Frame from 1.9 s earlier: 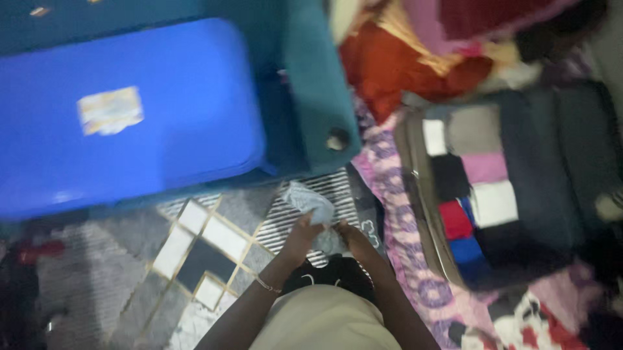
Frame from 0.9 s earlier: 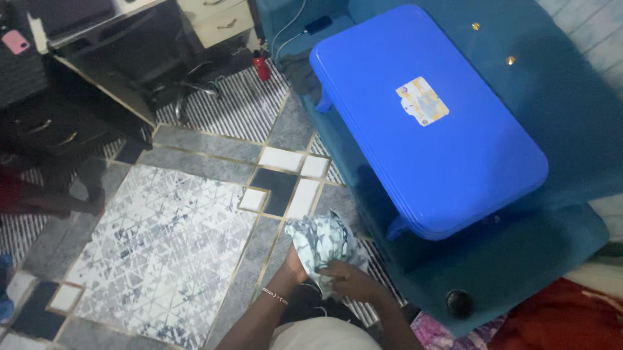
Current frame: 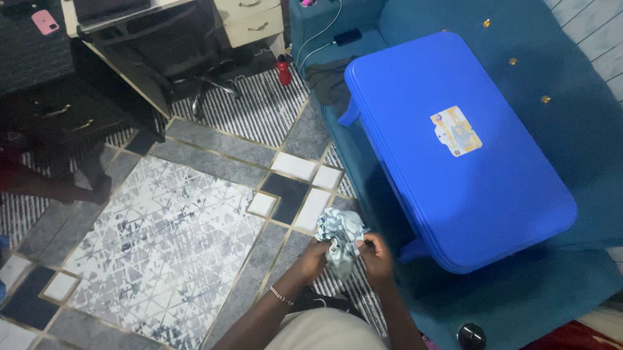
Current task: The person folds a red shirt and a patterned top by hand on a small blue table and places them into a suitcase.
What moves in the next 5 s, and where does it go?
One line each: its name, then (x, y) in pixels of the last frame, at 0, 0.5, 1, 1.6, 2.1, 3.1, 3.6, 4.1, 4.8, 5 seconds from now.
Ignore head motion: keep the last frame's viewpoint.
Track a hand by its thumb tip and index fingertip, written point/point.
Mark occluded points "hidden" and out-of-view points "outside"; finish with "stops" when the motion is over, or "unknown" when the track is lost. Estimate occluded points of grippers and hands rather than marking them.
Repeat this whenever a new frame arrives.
grey and mint patterned top: (341, 240) (335, 213) (337, 189) (368, 175) (357, 169) (317, 165) (301, 147) (294, 134) (301, 135) (302, 135)
left hand: (331, 245)/(339, 233) (319, 220)/(327, 206) (345, 194)/(349, 199) (377, 184)/(380, 175) (357, 164)/(359, 154) (313, 142)/(309, 142) (276, 118)/(271, 117) (254, 95)/(259, 90) (264, 107)/(258, 107) (267, 105)/(259, 102)
right hand: (359, 245)/(360, 242) (368, 216)/(364, 217) (351, 207)/(348, 202) (362, 206)/(358, 202) (369, 185)/(370, 178) (329, 182)/(333, 188) (345, 173)/(350, 175) (340, 165)/(345, 160) (341, 161)/(348, 161) (349, 163)/(356, 151)

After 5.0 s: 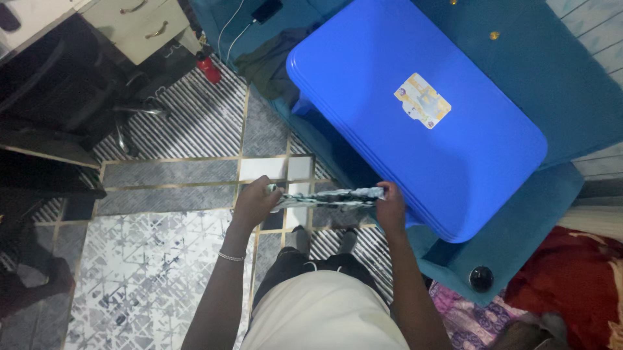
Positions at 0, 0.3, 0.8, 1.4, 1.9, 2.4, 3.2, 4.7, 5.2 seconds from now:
grey and mint patterned top: (327, 198) (328, 201) (297, 199) (311, 210) (332, 222) (351, 208) (404, 158) (432, 120) (434, 121)
left hand: (282, 191)/(270, 190) (283, 208)/(281, 202) (317, 199)/(312, 191) (300, 217)/(300, 201) (301, 222)/(307, 197) (286, 191)/(285, 182) (334, 89)/(348, 71) (411, 76)/(418, 53) (403, 78)/(402, 57)
right hand: (381, 200)/(384, 185) (378, 187)/(374, 183) (320, 217)/(325, 198) (324, 212)/(322, 206) (358, 228)/(349, 225) (415, 217)/(414, 208) (495, 215)/(495, 203) (490, 153)/(508, 150) (494, 164)/(516, 164)

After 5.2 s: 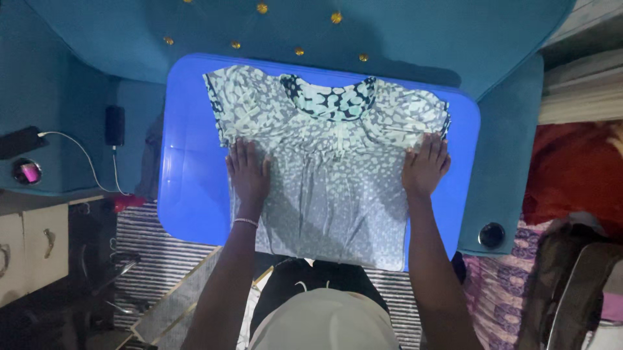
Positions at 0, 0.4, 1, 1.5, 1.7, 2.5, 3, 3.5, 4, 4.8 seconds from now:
grey and mint patterned top: (326, 167) (328, 170) (331, 161) (331, 162) (330, 164) (328, 179) (332, 180) (326, 185) (326, 189) (317, 178)
left hand: (267, 159)/(249, 143) (267, 193)/(257, 176) (305, 98)/(282, 72) (271, 112)/(258, 92) (262, 129)/(251, 108) (239, 227)/(234, 230) (246, 253)/(236, 242) (232, 256)/(225, 251) (209, 260)/(208, 258) (249, 256)/(241, 241)
right hand: (410, 151)/(429, 135) (394, 205)/(411, 189) (366, 106)/(382, 84) (403, 119)/(417, 102) (415, 131)/(433, 114) (414, 259)/(417, 260) (405, 278)/(414, 276) (414, 280)/(418, 276) (426, 289)/(428, 285) (391, 273)/(394, 264)

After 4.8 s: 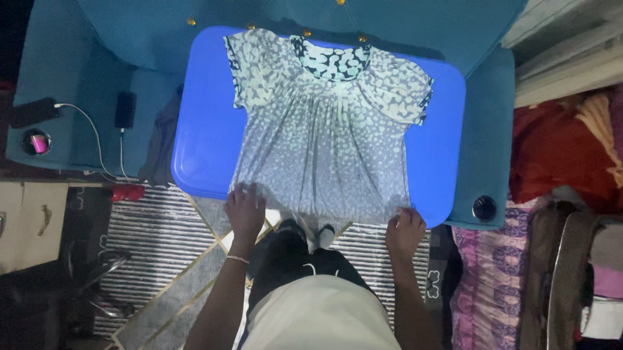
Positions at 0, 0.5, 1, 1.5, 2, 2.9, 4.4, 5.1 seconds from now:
grey and mint patterned top: (326, 128) (340, 136) (345, 139) (345, 145) (343, 145) (340, 141) (345, 140) (323, 138)
left hand: (262, 199)/(253, 184) (247, 102)/(234, 90) (253, 68)/(250, 66) (314, 119)/(312, 99) (278, 131)/(275, 130) (439, 85)/(448, 78) (398, 82)/(411, 63) (265, 62)/(253, 42)
right hand: (397, 217)/(401, 209) (392, 193)/(396, 185) (390, 188)/(393, 181) (384, 180)/(385, 173) (388, 178)/(388, 172) (437, 134)/(440, 137) (384, 192)/(404, 183) (370, 120)/(372, 102)

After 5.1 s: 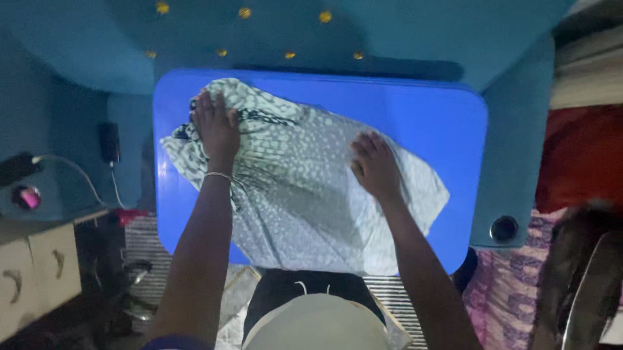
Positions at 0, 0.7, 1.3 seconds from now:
grey and mint patterned top: (307, 183) (305, 173) (308, 169)
left hand: (234, 111)/(217, 92) (202, 118)/(179, 107) (188, 205)/(170, 201)
right hand: (353, 164)/(354, 145) (395, 122)/(410, 102) (379, 187)/(391, 172)

